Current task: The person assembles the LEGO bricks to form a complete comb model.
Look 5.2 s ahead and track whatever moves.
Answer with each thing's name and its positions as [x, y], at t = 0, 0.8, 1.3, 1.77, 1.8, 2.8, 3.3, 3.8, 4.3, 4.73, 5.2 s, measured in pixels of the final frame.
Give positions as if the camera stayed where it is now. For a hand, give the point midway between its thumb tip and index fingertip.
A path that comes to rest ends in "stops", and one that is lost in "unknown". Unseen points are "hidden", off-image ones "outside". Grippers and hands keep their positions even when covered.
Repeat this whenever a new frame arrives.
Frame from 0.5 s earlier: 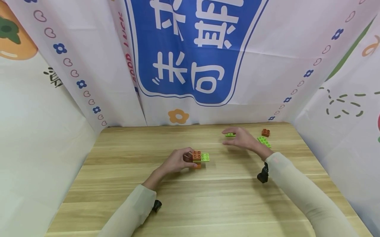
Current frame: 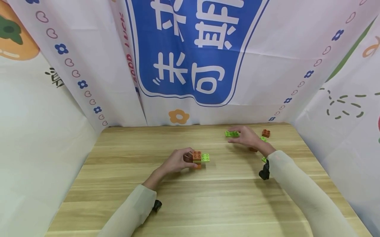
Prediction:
lime green 2x4 LEGO plate: [232, 134] [232, 134] [232, 135] [232, 136] [232, 136] [232, 140] [230, 139] [227, 141] [223, 142] [218, 144] [212, 148]
right hand: [223, 136] [223, 135] [224, 135] [225, 137] [225, 137] [224, 140] [221, 140] [219, 142] [214, 143] [209, 146] [203, 149]

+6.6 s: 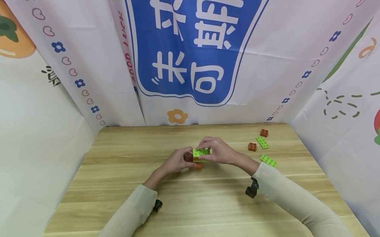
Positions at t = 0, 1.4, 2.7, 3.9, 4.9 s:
right hand: [192, 156] [192, 154] [197, 150] [219, 146] [237, 146]

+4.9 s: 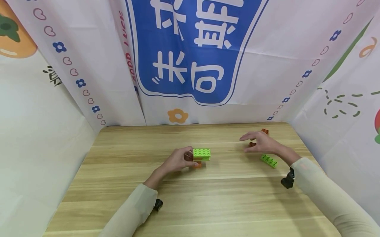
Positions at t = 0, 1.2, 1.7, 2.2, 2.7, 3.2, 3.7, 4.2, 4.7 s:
brown 2x2 LEGO brick: [252, 145] [253, 146] [252, 147] [251, 147] [248, 147] [241, 146] [235, 146] [228, 145] [220, 145]
right hand: [237, 146] [247, 147] [246, 147] [246, 147] [242, 147] [236, 147] [229, 146] [222, 146] [215, 145]

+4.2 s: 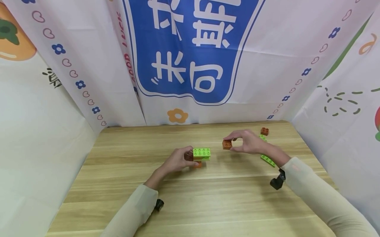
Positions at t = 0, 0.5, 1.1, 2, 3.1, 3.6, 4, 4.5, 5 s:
brown 2x2 LEGO brick: [227, 144] [219, 144] [211, 145] [201, 148] [198, 149] stops
right hand: [222, 145] [214, 145] [206, 146] [195, 150] [191, 150] stops

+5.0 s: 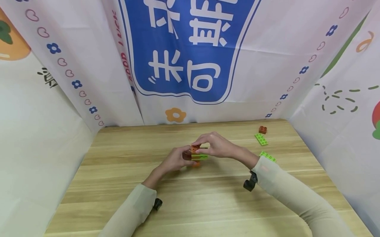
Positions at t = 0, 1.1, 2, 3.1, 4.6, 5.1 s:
right hand: [188, 150] [214, 143] [238, 146] [255, 157] [259, 155] [259, 155]

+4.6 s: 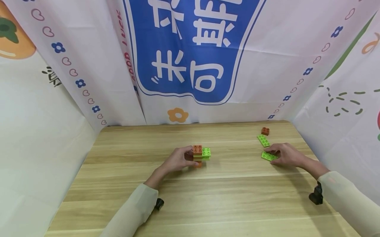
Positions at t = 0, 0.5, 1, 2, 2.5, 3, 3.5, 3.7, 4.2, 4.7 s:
lime green 2x4 LEGO plate: [270, 157] [270, 157] [267, 155] [253, 150] [244, 147] [231, 145] [220, 144] [215, 144] [206, 146] [204, 147]
right hand: [261, 156] [261, 156] [260, 155] [245, 150] [236, 148] [223, 145] [211, 145] [207, 146] [199, 148] [196, 149]

